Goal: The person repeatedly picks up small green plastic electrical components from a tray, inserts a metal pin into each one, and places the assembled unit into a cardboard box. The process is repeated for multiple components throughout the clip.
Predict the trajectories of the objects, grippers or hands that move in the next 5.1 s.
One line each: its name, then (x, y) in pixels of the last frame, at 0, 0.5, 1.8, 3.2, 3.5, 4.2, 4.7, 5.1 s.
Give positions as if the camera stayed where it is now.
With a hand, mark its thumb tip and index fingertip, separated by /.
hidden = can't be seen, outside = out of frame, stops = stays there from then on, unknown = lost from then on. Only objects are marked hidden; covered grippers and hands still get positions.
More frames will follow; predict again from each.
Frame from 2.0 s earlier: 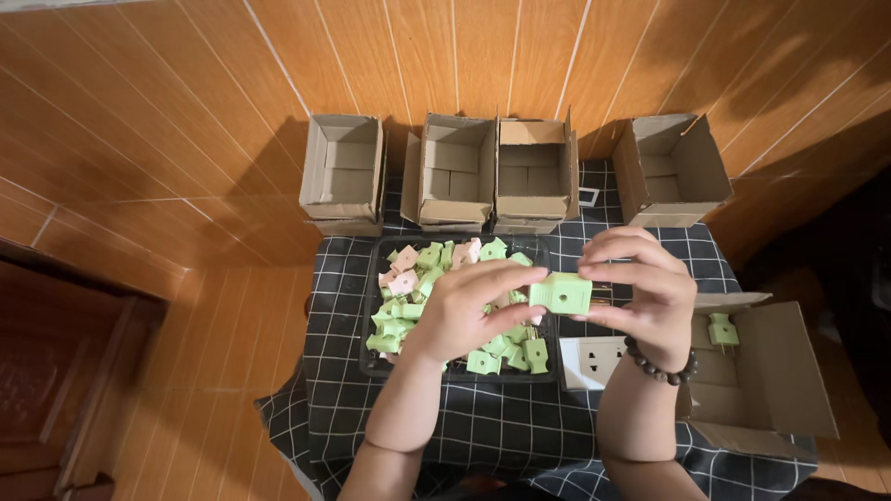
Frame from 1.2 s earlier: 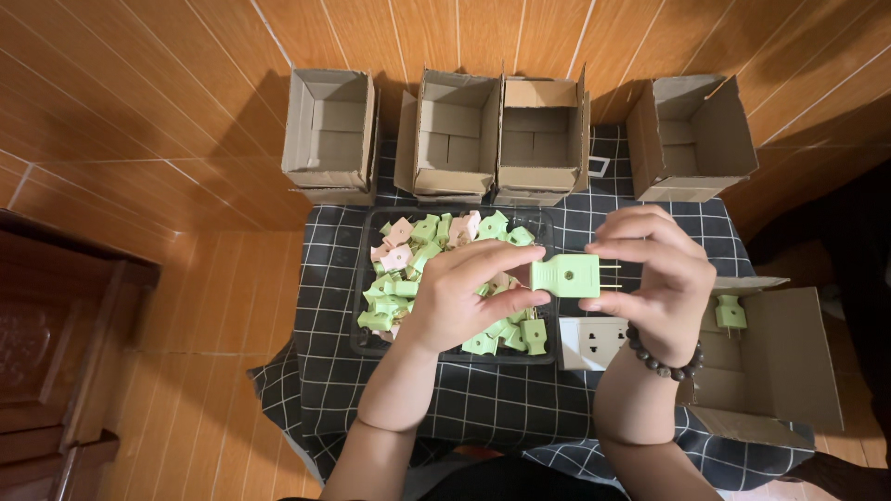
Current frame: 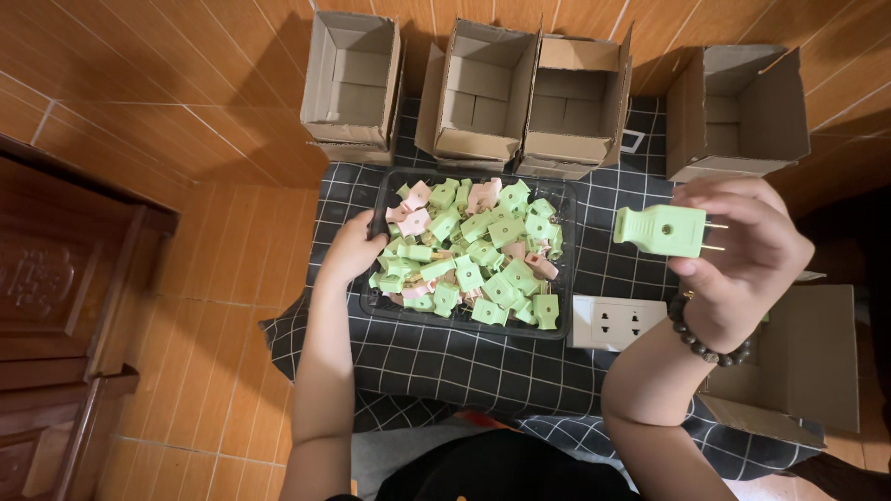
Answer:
green two-pin plug: (663, 230) (670, 220) (698, 226) (621, 282) (624, 282) (628, 294) (608, 276) (612, 281)
black tray of green and pink plugs: (466, 252) (453, 250) (442, 247) stops
white socket box: (618, 323) (618, 323) (602, 253) (592, 234) stops
left hand: (382, 237)/(392, 220) (370, 231)/(379, 215) (563, 279)/(599, 222) (588, 281)/(598, 242) (594, 312)/(594, 260) (622, 310)/(625, 250) (605, 293)/(599, 241) (606, 328)/(587, 253)
right hand: (671, 261)/(692, 207) (679, 247)/(707, 196) (705, 257)/(738, 203) (628, 317)/(657, 272) (639, 323)/(654, 258) (623, 306)/(621, 251) (635, 300)/(640, 259) (642, 314)/(637, 262)

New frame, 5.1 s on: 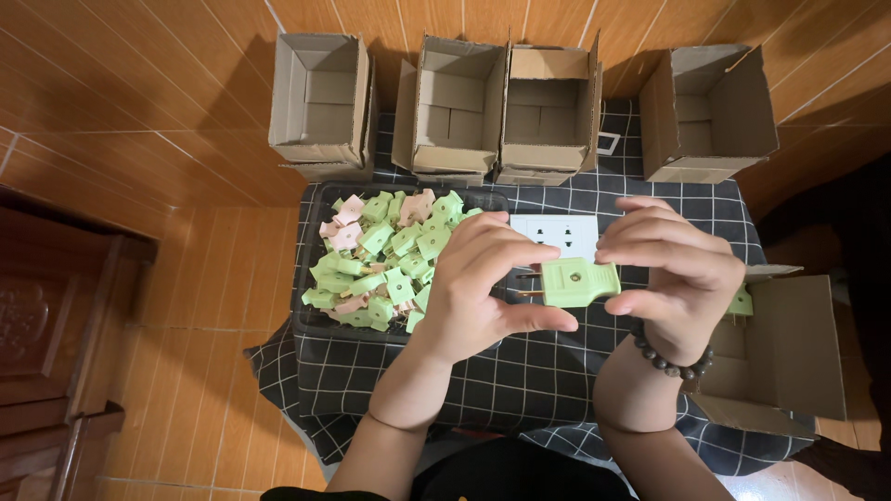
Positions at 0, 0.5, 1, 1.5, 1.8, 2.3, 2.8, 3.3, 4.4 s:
green two-pin plug: (578, 281) (573, 278) (560, 287) (567, 263) (569, 260) (575, 274) (544, 229) (539, 219) (562, 199)
left hand: (574, 328)/(551, 255) (568, 279)/(561, 246) (575, 321)/(563, 271) (558, 284)/(551, 242) (549, 266)/(551, 240) (566, 292)/(572, 273) (544, 254)/(548, 224) (539, 230)/(543, 215) (568, 226)/(563, 194)
right hand: (608, 311)/(602, 260) (583, 327)/(601, 285) (577, 282)/(567, 244) (587, 279)/(591, 244) (590, 274)/(606, 255) (570, 275)/(576, 248) (556, 266)/(555, 245) (530, 257)/(555, 203) (527, 257)/(557, 212)

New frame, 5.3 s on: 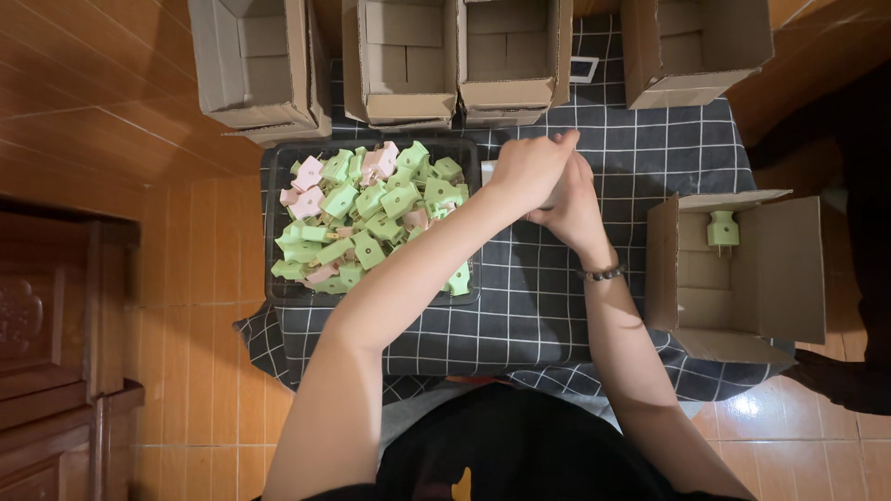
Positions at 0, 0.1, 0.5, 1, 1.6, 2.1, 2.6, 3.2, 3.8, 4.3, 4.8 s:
green two-pin plug: (543, 164) (545, 166) (549, 172) (548, 156) (590, 275) (728, 233) (702, 229) (694, 235) stops
white socket box: (518, 185) (518, 185) (526, 185) (538, 187) (525, 183) stops
green two-pin plug: (401, 199) (401, 199) (401, 199) (401, 199) (401, 199) (401, 199) (401, 199) (401, 199) (407, 188) (433, 187) (522, 266)
left hand: (560, 158)/(576, 141) (560, 155)/(580, 136) (548, 196)/(549, 150) (569, 176)/(554, 141) (584, 290)/(599, 254) (604, 319)/(625, 293) (602, 310)/(616, 299) (599, 309)/(615, 300) (416, 197)/(419, 177) (434, 209)/(431, 179) (496, 297)/(492, 256)
right hand: (510, 215)/(558, 141) (511, 215)/(557, 141) (510, 215)/(558, 140) (520, 211)/(552, 142) (583, 306)/(601, 268) (720, 244)/(739, 235) (715, 245)/(721, 251) (751, 216)/(763, 243) (503, 324)/(511, 328) (494, 301)/(501, 273) (534, 294)/(541, 244)

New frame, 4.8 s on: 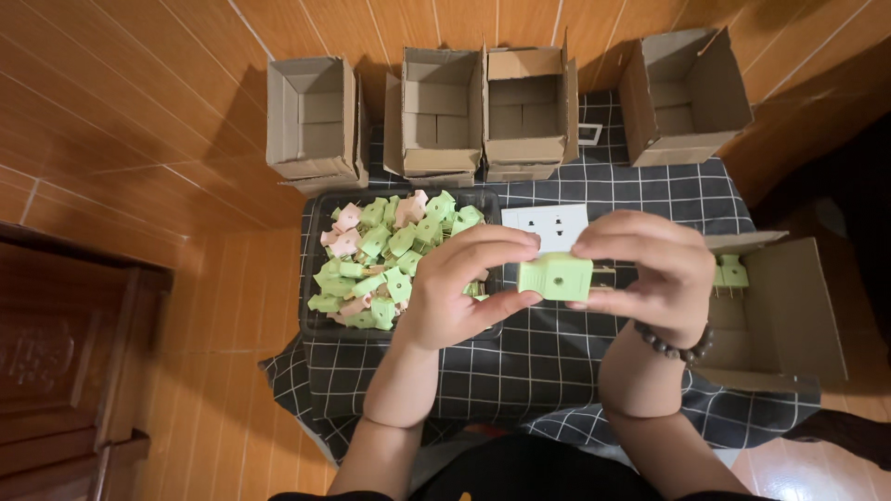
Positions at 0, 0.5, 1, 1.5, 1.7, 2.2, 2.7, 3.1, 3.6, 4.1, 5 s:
green two-pin plug: (555, 278) (550, 268) (546, 264) (534, 258) (536, 262) (550, 259) (522, 239) (525, 246) (527, 242) (532, 269) (550, 262)
left hand: (538, 294)/(534, 256) (527, 293)/(519, 244) (527, 276)/(518, 234) (531, 279)/(521, 243) (547, 290)/(537, 249) (554, 270)/(540, 218) (522, 250)/(503, 205) (527, 274)/(499, 223) (521, 257)/(509, 218) (542, 292)/(529, 243) (537, 292)/(526, 237)
right hand: (569, 299)/(575, 249) (575, 299)/(571, 236) (568, 297)/(571, 242) (548, 274)/(549, 227) (541, 272)/(536, 228) (548, 265)/(534, 223) (548, 265)/(546, 220) (556, 257)/(545, 232) (554, 264)/(557, 232) (538, 264)/(532, 235) (568, 278)/(575, 249)

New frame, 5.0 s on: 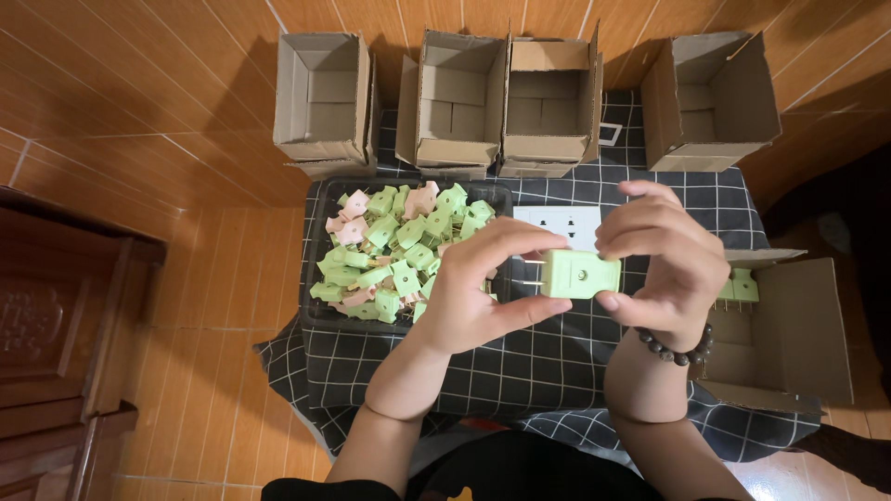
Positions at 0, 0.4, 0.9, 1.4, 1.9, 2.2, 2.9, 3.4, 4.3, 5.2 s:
left hand: (566, 305)/(559, 247) (561, 285)/(573, 261) (569, 296)/(569, 271) (588, 293)/(580, 249) (576, 292)/(585, 237) (549, 278)/(549, 238) (547, 265)/(555, 237) (554, 296)/(548, 232) (575, 307)/(572, 249) (567, 316)/(553, 251)
right hand: (599, 292)/(606, 261) (601, 282)/(626, 265) (565, 269)/(581, 251) (546, 280)/(575, 256) (556, 305)/(573, 262) (583, 309)/(602, 255) (572, 306)/(591, 257) (588, 308)/(600, 241) (547, 315)/(576, 248) (589, 315)/(600, 258)

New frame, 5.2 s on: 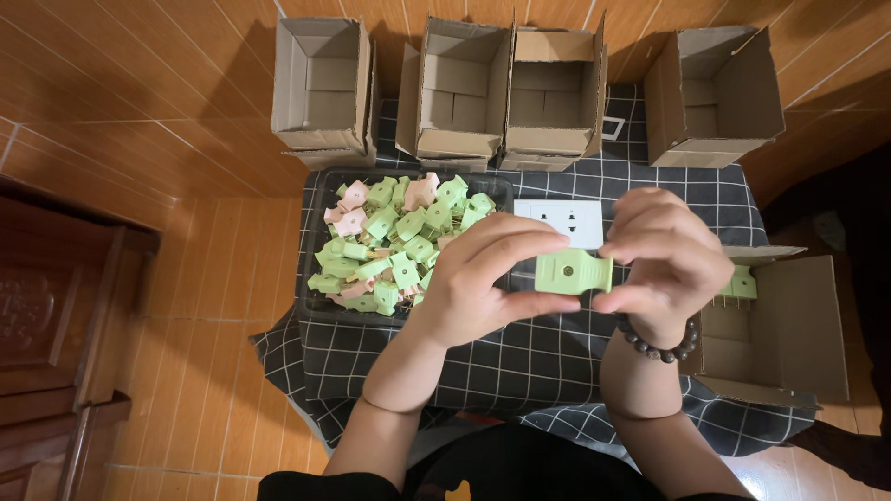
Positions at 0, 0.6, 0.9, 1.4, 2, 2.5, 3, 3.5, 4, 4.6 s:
left hand: (572, 309)/(559, 243) (568, 301)/(553, 240) (569, 305)/(557, 242) (570, 279)/(560, 236) (572, 297)/(571, 253) (564, 274)/(588, 224) (549, 263)/(565, 221) (554, 256)/(570, 247) (555, 292)/(556, 241) (549, 265)/(557, 229)
right hand: (594, 308)/(605, 251) (587, 308)/(604, 250) (602, 303)/(608, 250) (584, 311)/(601, 255) (556, 279)/(561, 237) (555, 266)/(587, 248) (575, 279)/(594, 252) (560, 295)/(576, 252) (577, 300)/(593, 239) (566, 283)/(591, 242)

